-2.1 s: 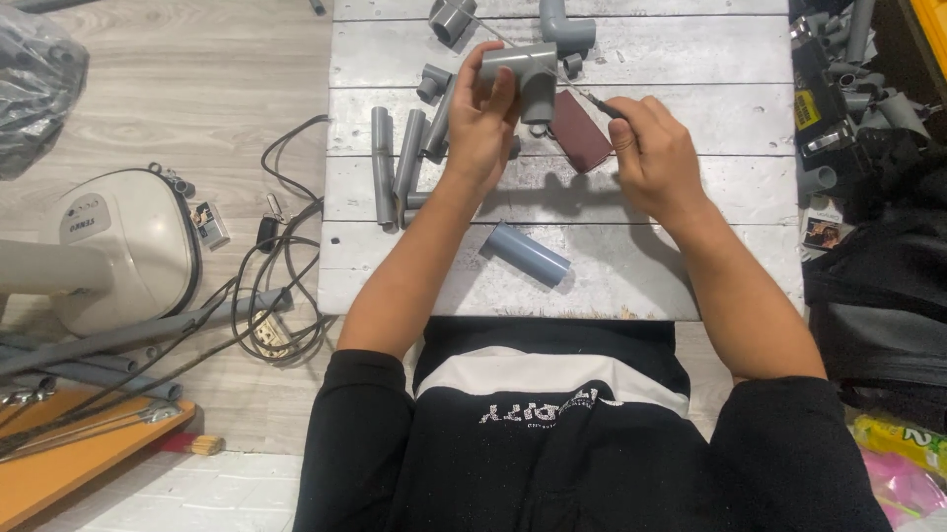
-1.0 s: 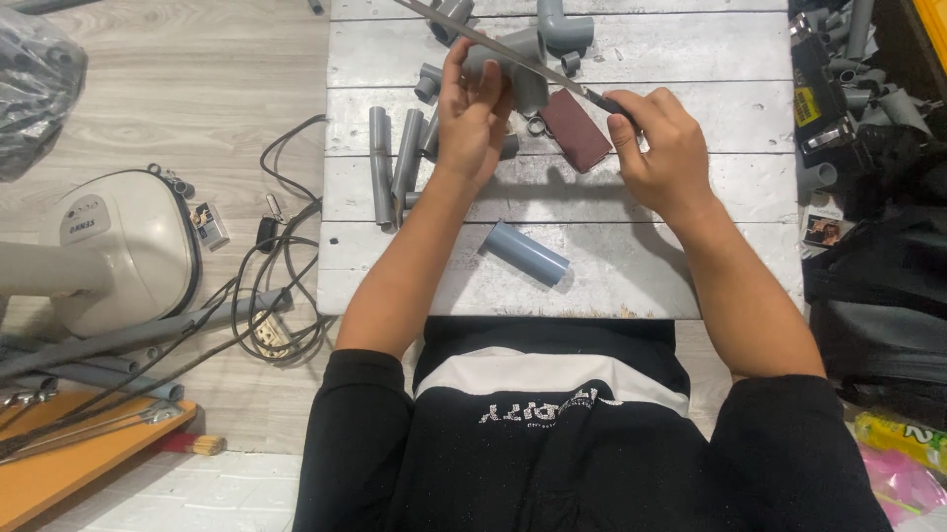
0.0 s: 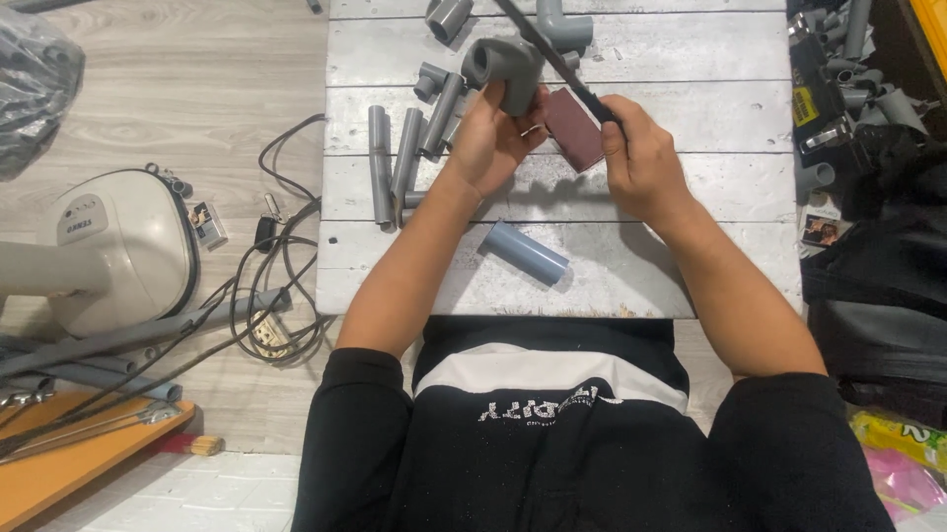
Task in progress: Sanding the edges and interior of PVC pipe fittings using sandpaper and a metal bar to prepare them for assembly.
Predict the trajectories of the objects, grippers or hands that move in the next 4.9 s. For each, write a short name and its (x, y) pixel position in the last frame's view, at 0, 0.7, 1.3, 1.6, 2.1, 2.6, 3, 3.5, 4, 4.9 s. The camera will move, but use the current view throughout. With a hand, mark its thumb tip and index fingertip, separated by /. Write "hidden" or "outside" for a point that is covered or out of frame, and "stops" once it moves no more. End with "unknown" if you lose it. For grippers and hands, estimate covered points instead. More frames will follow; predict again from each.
grey PVC tee fitting: (505, 69) (522, 81) (535, 90) (539, 79) (542, 77) (496, 62) (527, 75) (547, 46) (547, 47) (548, 57)
flat metal blade with black handle: (555, 59) (545, 57) (565, 62) (566, 71) (494, 84) (498, 89) (493, 83) (536, 60) (532, 62) (508, 73)
left hand: (505, 69)/(537, 82) (514, 80)/(539, 104) (527, 83)/(551, 126) (520, 74)/(545, 95) (500, 68)/(526, 86) (458, 61)/(480, 94) (501, 73)/(504, 118) (528, 83)/(525, 50) (534, 86)/(526, 52) (557, 114)/(553, 83)
right hand: (611, 126)/(602, 101) (609, 128)/(597, 107) (598, 137)/(594, 114) (613, 138)/(613, 117) (582, 142)/(586, 122) (586, 142)/(585, 119) (585, 142)/(586, 128) (605, 128)/(601, 110) stops

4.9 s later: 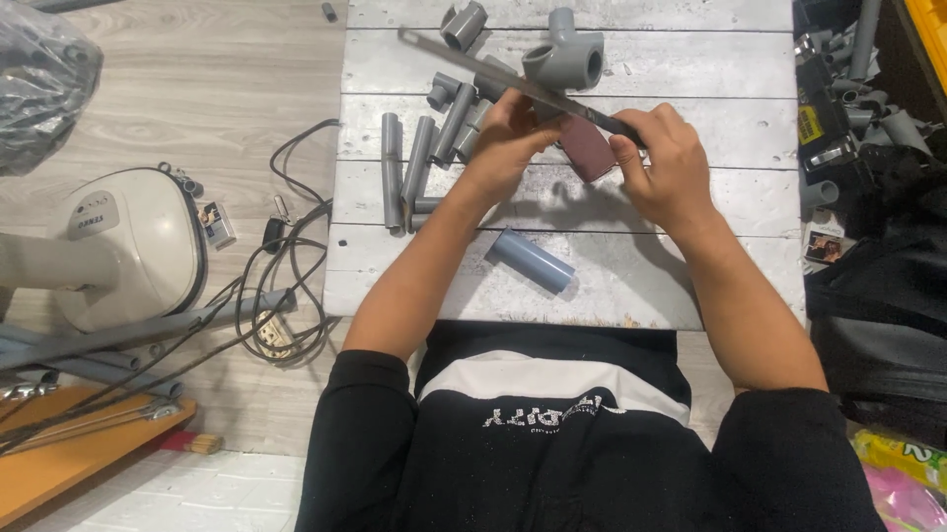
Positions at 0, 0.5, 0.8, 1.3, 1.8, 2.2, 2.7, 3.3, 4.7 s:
grey PVC tee fitting: (561, 69) (567, 95) (542, 94) (525, 114) (527, 98) (525, 73) (491, 76) (523, 97) (526, 85)
flat metal blade with black handle: (521, 84) (506, 97) (511, 113) (538, 141) (519, 117) (539, 79) (505, 85) (540, 76) (508, 89)
left hand: (568, 125)/(564, 95) (573, 133)/(561, 97) (560, 137)/(555, 91) (539, 169)/(528, 146) (554, 135)/(550, 132) (561, 110)/(484, 64) (543, 97)/(527, 82) (557, 107)/(538, 95) (504, 75)/(510, 63)
right hand: (617, 134)/(615, 121) (606, 146)/(610, 132) (613, 143)/(614, 130) (642, 142)/(641, 119) (624, 142)/(619, 123) (613, 145)/(605, 136) (594, 162)/(585, 146) (605, 151)/(596, 141) (603, 145)/(605, 137)

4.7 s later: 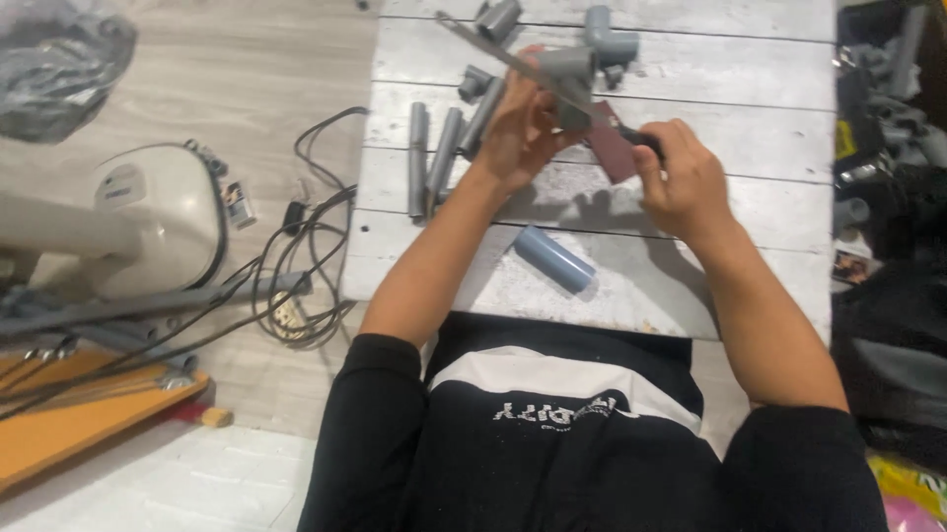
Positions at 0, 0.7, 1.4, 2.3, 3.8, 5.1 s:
grey PVC tee fitting: (567, 80) (580, 69) (566, 51) (595, 60) (630, 85) (625, 79)
flat metal blade with black handle: (547, 83) (593, 66) (578, 80) (588, 61) (590, 64) (578, 53)
left hand: (546, 68)/(551, 56) (576, 101)/(577, 57) (545, 77)/(568, 70) (589, 98)/(564, 63) (610, 132)/(598, 97) (608, 120)/(583, 106)
right hand: (640, 147)/(641, 138) (662, 134)/(659, 129) (654, 138)/(649, 138) (645, 143)/(640, 125) (655, 139)/(642, 124) (644, 144)/(645, 145)

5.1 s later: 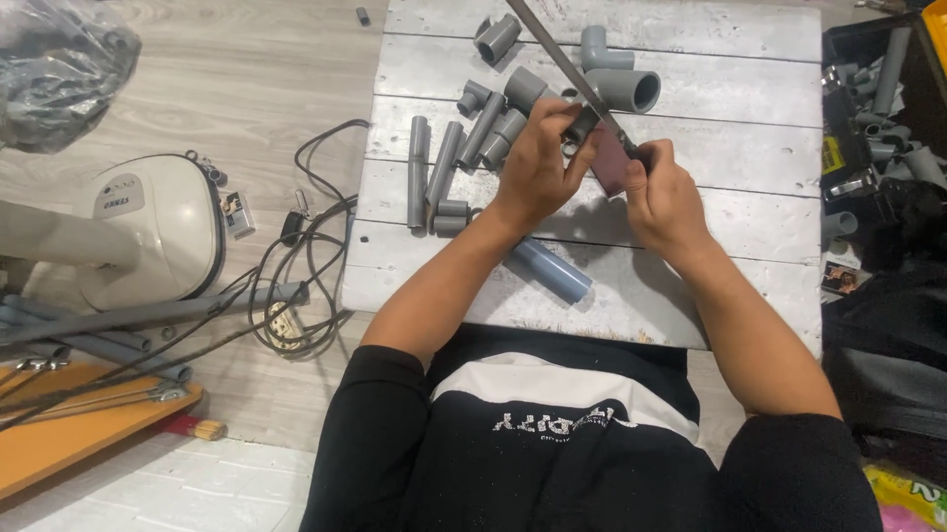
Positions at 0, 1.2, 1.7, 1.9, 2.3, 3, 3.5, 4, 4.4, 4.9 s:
grey PVC tee fitting: (616, 96) (596, 119) (573, 102) (589, 103) (582, 100) (552, 98) (559, 101) (537, 103) (547, 96) (571, 102)
flat metal blade with black handle: (570, 71) (538, 111) (550, 108) (545, 103) (539, 107) (547, 118) (558, 75) (600, 62) (578, 67) (557, 75)
left hand: (600, 135)/(576, 122) (605, 163)/(596, 111) (574, 145)/(578, 125) (584, 149)/(586, 149) (587, 137)/(590, 106) (568, 114)/(557, 106) (560, 128)/(548, 95) (577, 118)/(568, 121) (545, 93)/(575, 127) (538, 92)/(589, 140)
right hand: (635, 158)/(637, 159) (612, 168)/(632, 156) (637, 157)/(654, 133) (631, 158)/(649, 131) (626, 157)/(639, 135) (633, 190)/(621, 157) (636, 157)/(636, 145) (655, 154)/(650, 154) (645, 153)/(640, 156) (627, 160)/(635, 138)

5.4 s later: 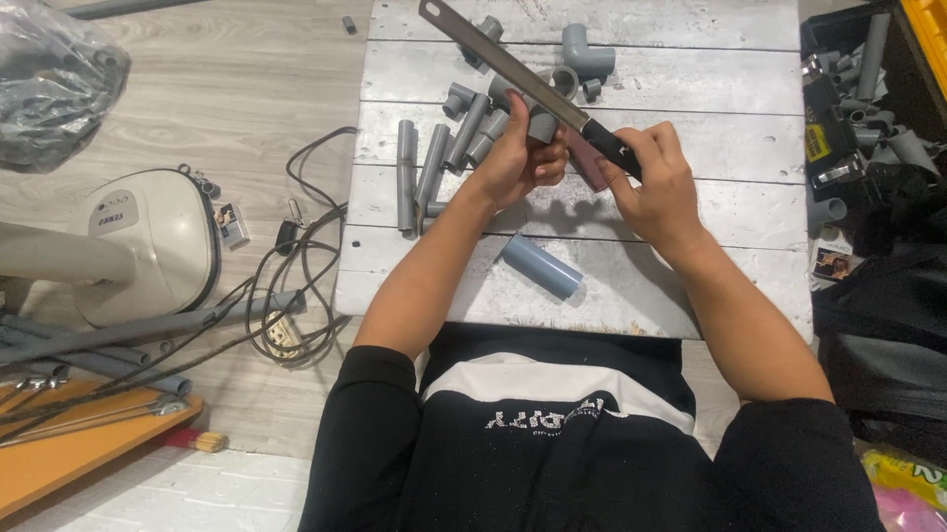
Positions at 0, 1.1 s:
flat metal blade with black handle: (530, 84) (592, 80)
right hand: (605, 159)/(614, 138) (635, 142)/(626, 128)

